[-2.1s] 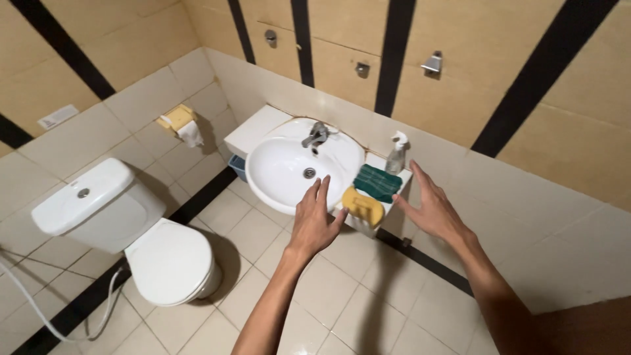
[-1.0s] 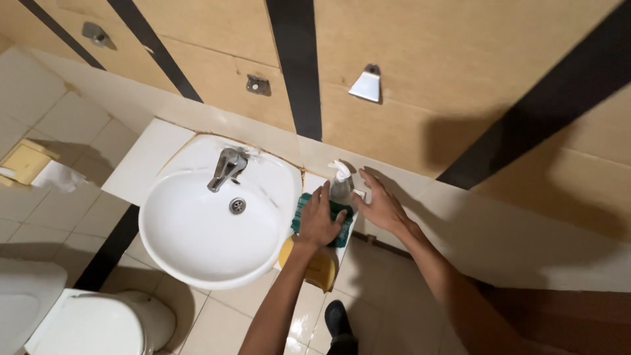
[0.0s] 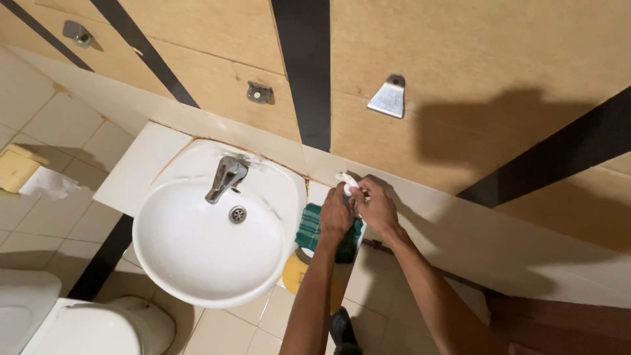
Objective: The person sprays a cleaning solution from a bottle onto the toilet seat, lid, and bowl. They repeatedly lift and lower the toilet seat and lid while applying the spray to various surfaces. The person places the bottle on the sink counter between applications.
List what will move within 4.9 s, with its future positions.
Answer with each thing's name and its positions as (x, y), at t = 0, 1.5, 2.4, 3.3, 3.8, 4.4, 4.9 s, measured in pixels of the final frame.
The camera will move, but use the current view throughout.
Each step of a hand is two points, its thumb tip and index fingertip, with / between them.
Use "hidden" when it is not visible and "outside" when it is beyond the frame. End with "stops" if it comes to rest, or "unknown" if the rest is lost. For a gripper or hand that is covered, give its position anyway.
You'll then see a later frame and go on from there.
clear spray bottle with white trigger: (348, 192) (349, 190) (348, 191) (348, 189) (341, 187) (337, 179) (351, 200)
left hand: (353, 198)/(346, 182) (355, 198)/(348, 182) (354, 199)/(346, 183) (354, 197)/(345, 181) (349, 193)/(340, 177) (352, 196)/(330, 172) (389, 231)/(350, 194)
right hand: (352, 190)/(355, 191) (353, 188)/(353, 189) (354, 191)/(351, 187) (353, 189)/(352, 189) (348, 186)/(346, 177) (342, 195)/(345, 155) (346, 204)/(331, 172)

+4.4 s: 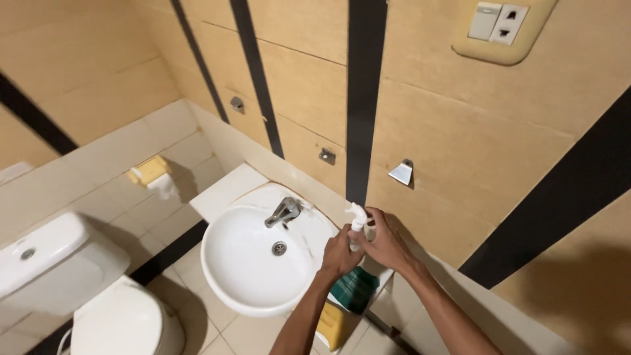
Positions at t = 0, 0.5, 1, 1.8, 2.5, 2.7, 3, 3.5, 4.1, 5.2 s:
clear spray bottle with white trigger: (356, 233) (364, 252) (341, 289) outside outside outside outside (72, 332) (33, 347) outside
left hand: (363, 246)/(352, 225) (381, 273)/(359, 238) (367, 307)/(338, 284) outside/(199, 342) outside outside outside (104, 332)/(87, 334) (60, 350)/(46, 348) (20, 325)/(14, 322)
right hand: (352, 234)/(362, 209) (352, 238)/(349, 217) (326, 280)/(318, 261) outside/(168, 328) outside outside outside (31, 332)/(44, 311) outside/(17, 320) outside

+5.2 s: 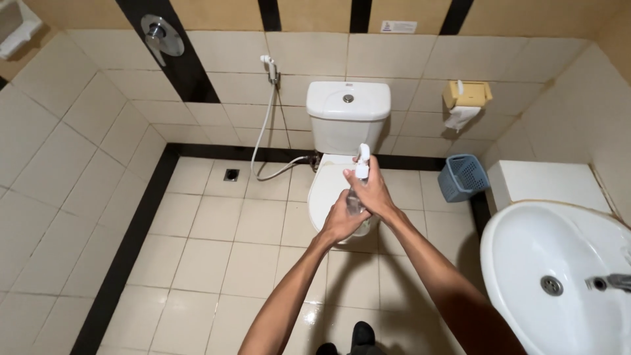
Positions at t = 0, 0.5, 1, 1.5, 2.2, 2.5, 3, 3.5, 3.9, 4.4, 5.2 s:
clear spray bottle with white trigger: (358, 187) (357, 161) (333, 135) (324, 129) (337, 128) (352, 125) (383, 121) (395, 125) (402, 129) (394, 133) (347, 203)
left hand: (374, 212)/(358, 197) (370, 178)/(355, 156) (342, 147)/(332, 135) (335, 137)/(326, 124) (346, 133)/(335, 123) (363, 130)/(348, 122) (396, 127)/(380, 122) (405, 131)/(390, 125) (414, 137)/(398, 128) (404, 139)/(392, 133) (358, 212)/(345, 197)
right hand: (346, 171)/(357, 158) (345, 143)/(352, 134) (324, 113)/(331, 110) (317, 111)/(322, 112) (327, 112)/(330, 110) (339, 105)/(343, 106) (373, 102)/(376, 102) (385, 105)/(387, 106) (392, 108)/(396, 114) (381, 111)/(384, 113) (335, 182)/(341, 179)

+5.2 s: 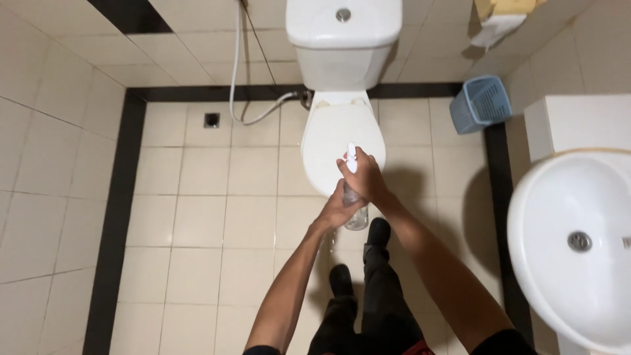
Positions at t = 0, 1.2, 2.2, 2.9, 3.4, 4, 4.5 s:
clear spray bottle with white trigger: (354, 189) (382, 223) (377, 243) (352, 277) (357, 285) (391, 258) (383, 245)
left hand: (368, 203)/(352, 176) (396, 236)/(381, 213) (394, 251)/(372, 233) (368, 290)/(348, 264) (373, 298)/(355, 270) (405, 272)/(388, 250) (397, 257)/(381, 242)
right hand: (339, 163)/(347, 157) (371, 192)/(378, 193) (358, 219)/(364, 215) (336, 251)/(341, 247) (343, 260)/(348, 251) (382, 230)/(388, 230) (371, 221)/(373, 218)

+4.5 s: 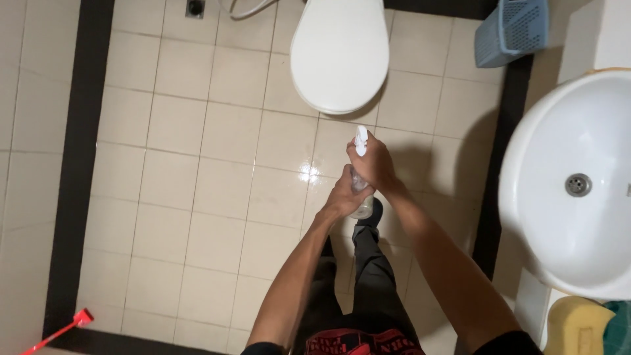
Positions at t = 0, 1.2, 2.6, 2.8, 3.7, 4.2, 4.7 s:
clear spray bottle with white trigger: (361, 176) (376, 171) outside outside outside outside outside
left hand: (374, 189)/(360, 173) (394, 186)/(374, 165) outside outside outside outside outside
right hand: (350, 147)/(353, 144) (364, 134)/(369, 137) outside outside outside outside outside

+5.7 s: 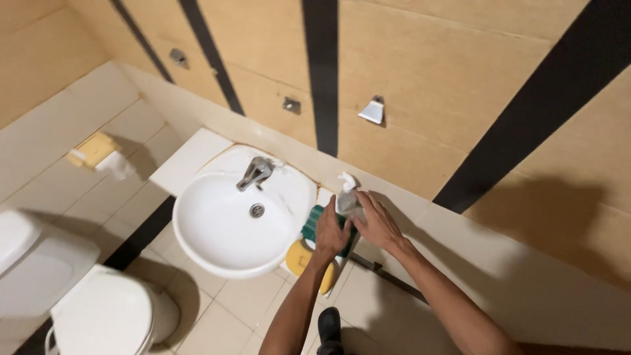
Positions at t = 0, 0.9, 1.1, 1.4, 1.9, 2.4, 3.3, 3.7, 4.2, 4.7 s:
left hand: (350, 221)/(332, 195) outside/(114, 353) outside outside outside (80, 349)/(66, 346) (108, 343)/(98, 340) stops
right hand: (353, 218)/(358, 191) (158, 328)/(147, 300) (119, 344)/(109, 316) (102, 343)/(96, 315) (87, 311)/(81, 292) (108, 312)/(101, 295) (130, 316)/(126, 308) stops

